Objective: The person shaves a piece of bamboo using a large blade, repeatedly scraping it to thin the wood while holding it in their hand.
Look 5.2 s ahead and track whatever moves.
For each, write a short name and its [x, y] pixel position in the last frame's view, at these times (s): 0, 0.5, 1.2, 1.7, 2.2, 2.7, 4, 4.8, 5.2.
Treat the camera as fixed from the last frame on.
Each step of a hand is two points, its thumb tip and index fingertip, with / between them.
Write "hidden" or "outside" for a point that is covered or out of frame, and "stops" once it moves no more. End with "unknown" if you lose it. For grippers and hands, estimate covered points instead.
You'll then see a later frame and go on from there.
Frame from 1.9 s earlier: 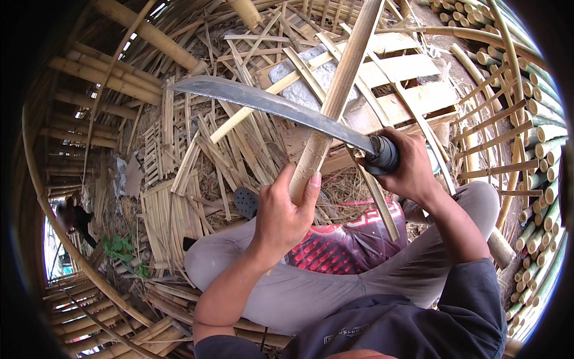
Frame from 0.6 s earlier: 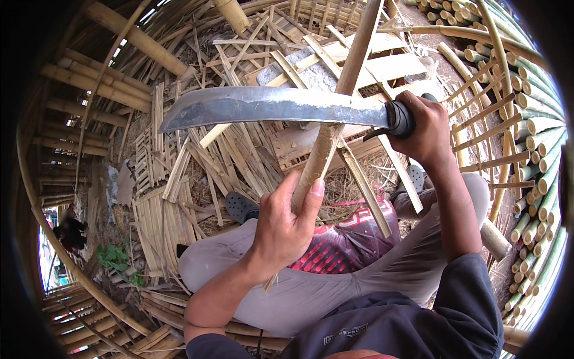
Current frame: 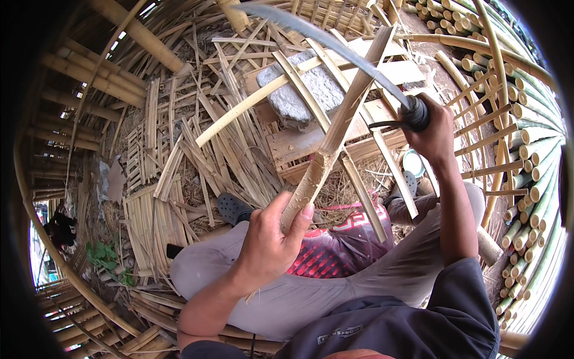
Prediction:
machete with black handle: [345, 53] [302, 111] [323, 78] [450, 37] [496, 37] [299, 81] [345, 52] [352, 51] [342, 55]
split bamboo strip: [327, 154] [333, 151] [333, 149] [329, 186] [294, 159] [319, 167] [332, 168] [324, 175] [321, 178]
left hand: [312, 208]/[299, 214] [316, 204]/[301, 206] [316, 202]/[302, 204] [301, 229]/[287, 225] [281, 209]/[270, 210] [302, 216]/[287, 211] [306, 221]/[296, 214] [309, 223]/[295, 216] [294, 224]/[285, 220]
right hand: [403, 117]/[409, 105] [392, 143]/[396, 124] [405, 114]/[412, 100] [457, 82]/[466, 85] [471, 87]/[473, 95] [385, 148]/[393, 127] [405, 119]/[414, 105] [414, 123]/[422, 110] [411, 124]/[418, 107]

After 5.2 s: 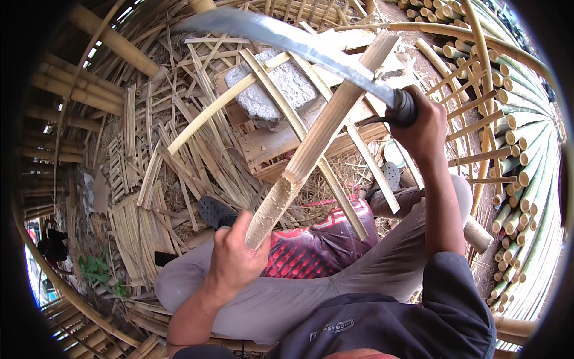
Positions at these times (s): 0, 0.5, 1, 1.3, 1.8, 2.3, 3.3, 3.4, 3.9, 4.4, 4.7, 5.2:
machete with black handle: [309, 48] [329, 40] [323, 37] [280, 125] [315, 62] [313, 48] [309, 63] [309, 63] [327, 47] [285, 146] [287, 113] [330, 42]
split bamboo strip: [292, 180] [293, 171] [294, 175] [286, 184] [281, 181] [277, 182] [276, 186] [276, 187] [298, 181] [290, 184] [287, 184] [302, 188]
left hand: [268, 229]/[258, 225] [264, 224]/[256, 225] [264, 231]/[253, 232] [261, 232]/[252, 234] [260, 229]/[249, 229] [257, 228]/[245, 232] [258, 228]/[246, 234] [257, 231]/[246, 234] [273, 237]/[259, 243] [276, 228]/[263, 236] stops
right hand: [388, 116]/[394, 98] [394, 110]/[403, 96] [392, 105]/[403, 95] [369, 132]/[377, 118] [386, 117]/[395, 104] [381, 114]/[392, 103] [381, 124]/[391, 112] [382, 123]/[391, 113] [409, 100]/[417, 82] [366, 151]/[365, 132] [369, 140]/[372, 123] [410, 104]/[417, 91]

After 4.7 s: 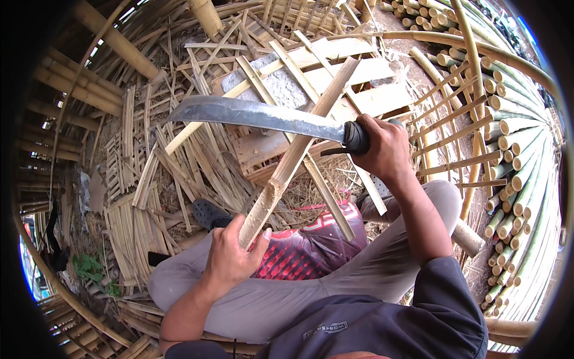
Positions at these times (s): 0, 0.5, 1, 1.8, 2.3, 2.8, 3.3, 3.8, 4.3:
machete with black handle: [278, 118] [320, 51] [307, 58] [288, 63] [299, 57] [238, 106] [210, 177] [207, 134] [214, 130]
split bamboo strip: [276, 185] [290, 188] [277, 202] [264, 221] [247, 239] [136, 202] [118, 258] [118, 218] [142, 185]
left hand: [266, 230]/[251, 235] [259, 235]/[252, 231] [261, 260]/[250, 242] [250, 274]/[245, 249] [201, 276]/[225, 249] [61, 319]/[55, 245] [34, 238]/[50, 241] unknown
right hand: [356, 145]/[358, 128] [396, 109]/[402, 97] [375, 110]/[382, 96] [362, 116]/[369, 110] [363, 116]/[373, 114] [305, 162]/[320, 144] [256, 226]/[271, 210] [238, 192]/[252, 180] [247, 180]/[256, 170]

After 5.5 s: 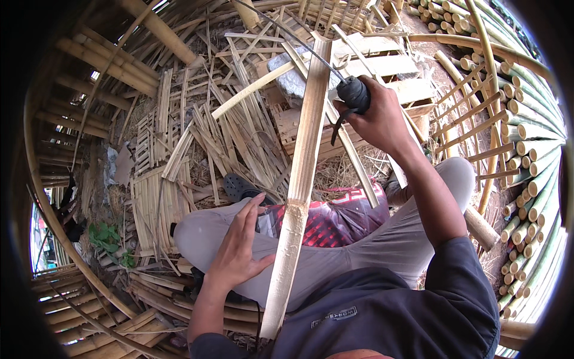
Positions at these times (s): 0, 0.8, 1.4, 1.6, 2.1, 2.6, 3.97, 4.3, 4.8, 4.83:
machete with black handle: [308, 48] [328, 54] [310, 112] [317, 105] [302, 154] [319, 115] [507, 68] [354, 70] [299, 140] [299, 138]
split bamboo strip: [298, 202] [326, 158] [325, 175] [328, 176] [324, 185] [330, 187] [337, 191] [326, 186] stops
left hand: [284, 252]/[244, 197] [342, 160]/[334, 163] [326, 188]/[327, 196] [330, 190]/[331, 198] [332, 204]/[329, 210] [332, 205]/[331, 212] [341, 216]/[338, 214] [333, 211]/[333, 211] [338, 219]/[334, 219] [339, 220]/[334, 220]
right hand: [338, 106]/[350, 93] [381, 101]/[385, 85] [379, 122]/[381, 103] [385, 116]/[387, 100] [361, 154]/[362, 133] [379, 128]/[377, 114] [484, 94]/[484, 98] [390, 117]/[400, 113] [365, 162]/[364, 140] [365, 163]/[365, 141]

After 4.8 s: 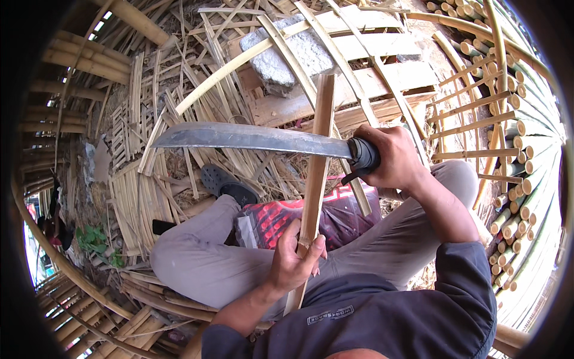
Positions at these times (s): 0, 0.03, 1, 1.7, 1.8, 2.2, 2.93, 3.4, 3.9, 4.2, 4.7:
machete with black handle: [278, 140] [278, 138] [285, 107] [294, 158] [292, 159] [297, 121] [299, 167] [320, 79] [360, 48] [284, 132] [284, 171]
split bamboo strip: [313, 201] [314, 201] [318, 201] [321, 198] [321, 199] [324, 200] [322, 204] [343, 199] [313, 195] [309, 196] [310, 201]
left hand: [325, 238]/[320, 234] [327, 239]/[321, 234] [329, 249]/[318, 245] [325, 248]/[321, 247] [325, 248]/[322, 248] [321, 244]/[325, 244] [325, 250]/[321, 252] [329, 263]/[325, 255] [320, 243]/[311, 237] [320, 234]/[309, 232] [321, 235]/[309, 234]
right hand: [359, 167]/[359, 141] [358, 168]/[360, 142] [377, 144]/[381, 123] [375, 162]/[376, 142] [378, 152]/[380, 135] [384, 150]/[385, 129] [383, 158]/[385, 143] [393, 130]/[396, 115] [400, 111]/[408, 105] [375, 161]/[375, 141] [358, 181]/[360, 162]

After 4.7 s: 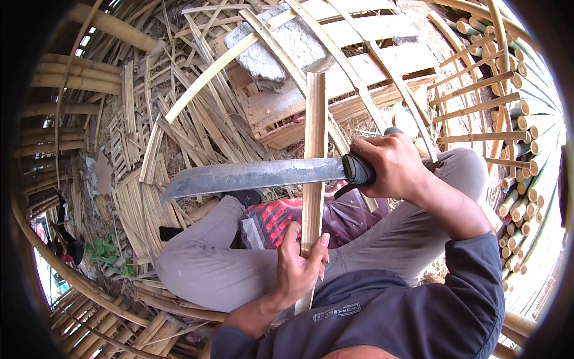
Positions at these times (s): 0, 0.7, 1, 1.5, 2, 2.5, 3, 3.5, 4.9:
machete with black handle: [283, 172] [280, 181] [290, 113] [290, 124] [286, 151] [308, 175] [305, 154] [301, 147] [288, 127]
split bamboo strip: [312, 201] [321, 209] [326, 204] [326, 210] [329, 209] [327, 216] [330, 211] [327, 208] [314, 214]
left hand: [326, 236]/[314, 236] [332, 244]/[318, 247] [335, 243]/[322, 242] [337, 240]/[325, 242] [338, 240]/[326, 241] [337, 246]/[330, 246] [338, 245]/[330, 238] [337, 246]/[328, 241] [326, 238]/[326, 216]
right hand: [361, 177]/[362, 157] [362, 165]/[361, 148] [377, 139]/[377, 122] [377, 142]/[376, 128] [377, 144]/[375, 130] [382, 141]/[382, 125] [385, 126]/[384, 113] [380, 121]/[383, 112] [369, 151]/[374, 137]

